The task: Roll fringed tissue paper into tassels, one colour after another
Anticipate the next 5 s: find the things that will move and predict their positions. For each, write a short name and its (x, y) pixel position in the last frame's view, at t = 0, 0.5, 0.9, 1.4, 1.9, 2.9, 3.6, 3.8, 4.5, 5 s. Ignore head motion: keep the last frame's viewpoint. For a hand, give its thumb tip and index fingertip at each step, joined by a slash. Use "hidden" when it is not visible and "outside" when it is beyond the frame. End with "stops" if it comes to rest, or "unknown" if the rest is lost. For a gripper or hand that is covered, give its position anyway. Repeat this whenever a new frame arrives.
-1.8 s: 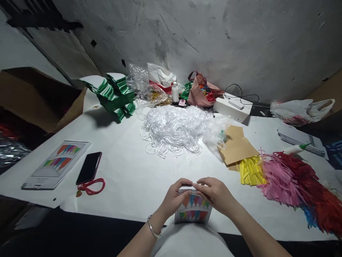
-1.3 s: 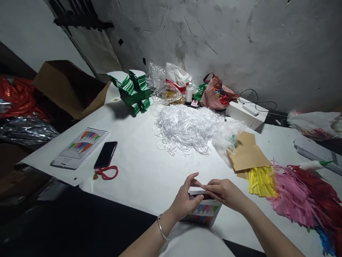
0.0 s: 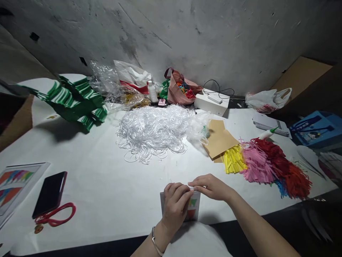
packet with colourful bunting print: (188, 206) (189, 205) (189, 205) (184, 206) (181, 208) (198, 180) (219, 187) (206, 188) (202, 211) (197, 218)
brown sheet of clear round stickers: (220, 142) (220, 142) (220, 142) (220, 142) (220, 142) (220, 144) (235, 150) (227, 151) (228, 173) (222, 187)
left hand: (187, 194)/(194, 193) (188, 193)/(195, 193) (187, 193)/(195, 193) (180, 190)/(183, 186) (173, 189)/(178, 187) (201, 156)/(197, 162) (222, 160)/(221, 165) (214, 155)/(213, 164) (220, 177)/(212, 185) (215, 181)/(210, 189)
right hand: (194, 188)/(186, 187) (195, 186)/(188, 185) (196, 187)/(188, 184) (195, 190)/(189, 186) (188, 191)/(184, 186) (217, 150)/(215, 150) (230, 150)/(224, 153) (224, 157)/(222, 153) (217, 171)/(213, 169) (212, 173)/(209, 175)

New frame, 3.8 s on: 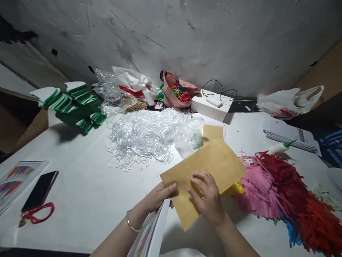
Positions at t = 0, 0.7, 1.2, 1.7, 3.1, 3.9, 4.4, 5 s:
packet with colourful bunting print: (151, 232) outside outside outside (144, 229) (124, 241) (124, 242) (122, 248)
brown sheet of clear round stickers: (203, 176) (194, 211) (184, 229) (185, 235) (191, 160) stops
left hand: (178, 183)/(183, 190) (170, 221)/(165, 227) (165, 225)/(159, 233) (160, 208)/(153, 226) (160, 168)/(159, 173) (135, 184)/(142, 194) (134, 186)/(140, 199) (134, 192)/(140, 205)
right hand: (191, 187)/(189, 181) (172, 209)/(167, 206) (163, 212)/(159, 215) (164, 210)/(158, 215) (183, 199)/(185, 198) (142, 214)/(148, 210) (150, 203)/(157, 186) (144, 213)/(137, 210)

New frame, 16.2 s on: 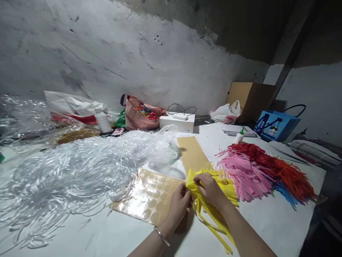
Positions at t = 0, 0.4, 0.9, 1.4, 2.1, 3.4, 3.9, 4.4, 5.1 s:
stack of yellow fringed tissue: (211, 190) (213, 190) (210, 194) (205, 179) (208, 175) (195, 161) (156, 194) (179, 181) (200, 170)
single yellow fringed tissue sheet: hidden hidden hidden hidden hidden (235, 164) (229, 195) (264, 205) outside
left hand: (192, 190)/(193, 188) (192, 186)/(193, 187) (196, 181)/(195, 179) (196, 175)/(194, 169) (201, 159)/(199, 156) (182, 150)/(185, 150) (168, 154)/(159, 156) unknown
right hand: (199, 184)/(193, 183) (194, 186)/(188, 180) (195, 171)/(193, 172) (201, 150)/(201, 151) (205, 149)/(208, 146) (241, 157)/(241, 156) (236, 176)/(235, 175) (277, 199)/(279, 206) (144, 249)/outside

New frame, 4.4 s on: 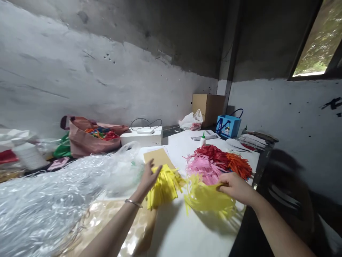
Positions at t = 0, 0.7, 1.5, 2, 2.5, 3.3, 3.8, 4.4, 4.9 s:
stack of yellow fringed tissue: (142, 203) (168, 183) stops
single yellow fringed tissue sheet: (209, 197) outside outside outside outside outside outside outside outside
right hand: (218, 189)/(218, 193) outside outside outside outside outside/(148, 249) outside outside outside

